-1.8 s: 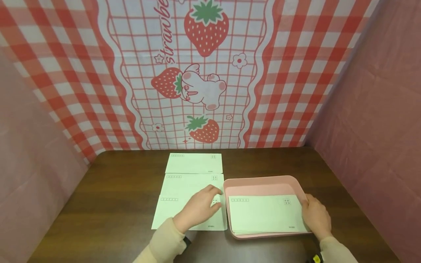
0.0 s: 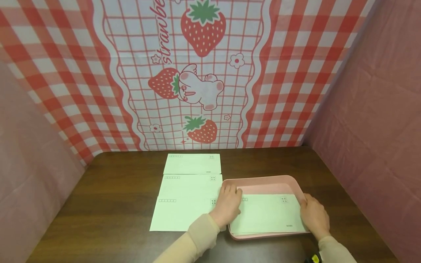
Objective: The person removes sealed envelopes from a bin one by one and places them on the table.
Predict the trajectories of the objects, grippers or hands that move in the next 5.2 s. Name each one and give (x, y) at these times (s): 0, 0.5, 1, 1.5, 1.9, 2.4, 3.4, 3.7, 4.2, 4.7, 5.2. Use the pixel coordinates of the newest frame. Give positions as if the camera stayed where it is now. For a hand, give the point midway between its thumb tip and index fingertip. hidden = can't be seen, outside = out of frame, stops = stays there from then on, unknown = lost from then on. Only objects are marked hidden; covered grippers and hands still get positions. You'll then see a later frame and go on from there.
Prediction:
pale green envelope: (266, 213) (266, 212) (266, 204) (255, 196) (227, 207) (200, 241) (186, 249) (187, 250) stops
left hand: (244, 201) (245, 197) (243, 193) (227, 184) (201, 191) (182, 216) (168, 228) (171, 230) (170, 232) (169, 233) (210, 212)

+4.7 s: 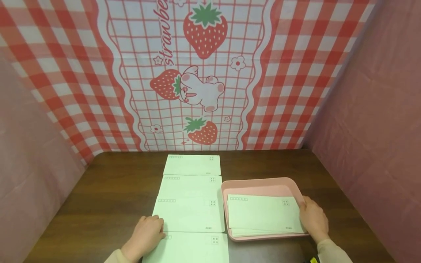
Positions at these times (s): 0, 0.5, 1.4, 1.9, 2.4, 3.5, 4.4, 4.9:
pale green envelope: (264, 213) (264, 213) (264, 213) (262, 210) (260, 206) (172, 166) (138, 159) (139, 163)
left hand: (169, 233) (210, 213) (242, 209) (240, 202) (238, 202) (153, 146) (115, 141) (118, 134)

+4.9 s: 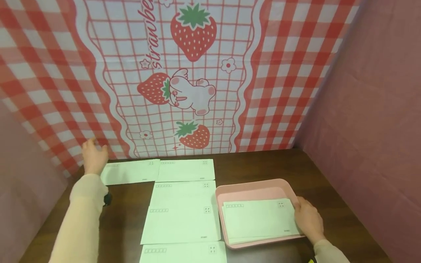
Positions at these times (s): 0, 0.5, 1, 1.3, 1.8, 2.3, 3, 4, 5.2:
pale green envelope: (260, 218) (260, 218) (260, 218) (260, 218) (264, 223) (263, 221) (262, 219) (231, 202) (127, 194)
left hand: (105, 142) (181, 166) (235, 204) (241, 217) (242, 210) (240, 203) (237, 205) (202, 181) (97, 178)

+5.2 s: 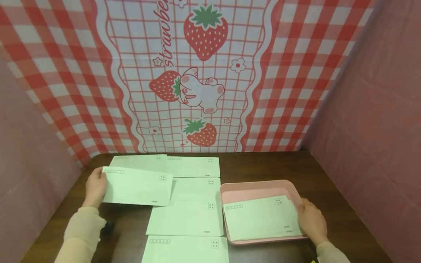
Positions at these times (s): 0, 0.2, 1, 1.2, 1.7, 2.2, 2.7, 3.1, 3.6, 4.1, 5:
pale green envelope: (258, 216) (258, 216) (258, 216) (258, 216) (258, 216) (258, 216) (258, 216) (259, 216) (259, 216) (260, 215) (248, 210)
left hand: (108, 170) (102, 171) (101, 170) (103, 170) (126, 171) (215, 195) (245, 219) (246, 221) (247, 221) (250, 219) (233, 216)

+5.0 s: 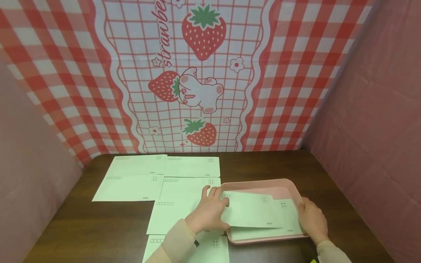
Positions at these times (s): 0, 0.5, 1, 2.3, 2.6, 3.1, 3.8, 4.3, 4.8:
pale green envelope: (247, 210) (238, 208) (213, 202) (123, 218) (115, 217) stops
left hand: (232, 216) (223, 212) (195, 206) (100, 216) (96, 213) (96, 212) (115, 210) (214, 201) (250, 223)

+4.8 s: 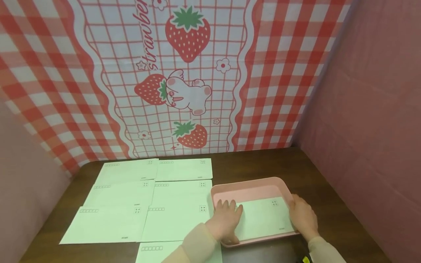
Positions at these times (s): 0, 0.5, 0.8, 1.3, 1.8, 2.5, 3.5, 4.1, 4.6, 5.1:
pale green envelope: (257, 219) (257, 219) (257, 218) (257, 214) (255, 185) (238, 168) (241, 173) stops
pale green envelope: hidden hidden hidden (250, 227) (250, 227) (250, 227) (250, 227) (257, 220) (255, 214) (213, 202)
left hand: (243, 223) (243, 223) (243, 220) (237, 221) (234, 193) (225, 176) (238, 217) (236, 217) (237, 204) (203, 184)

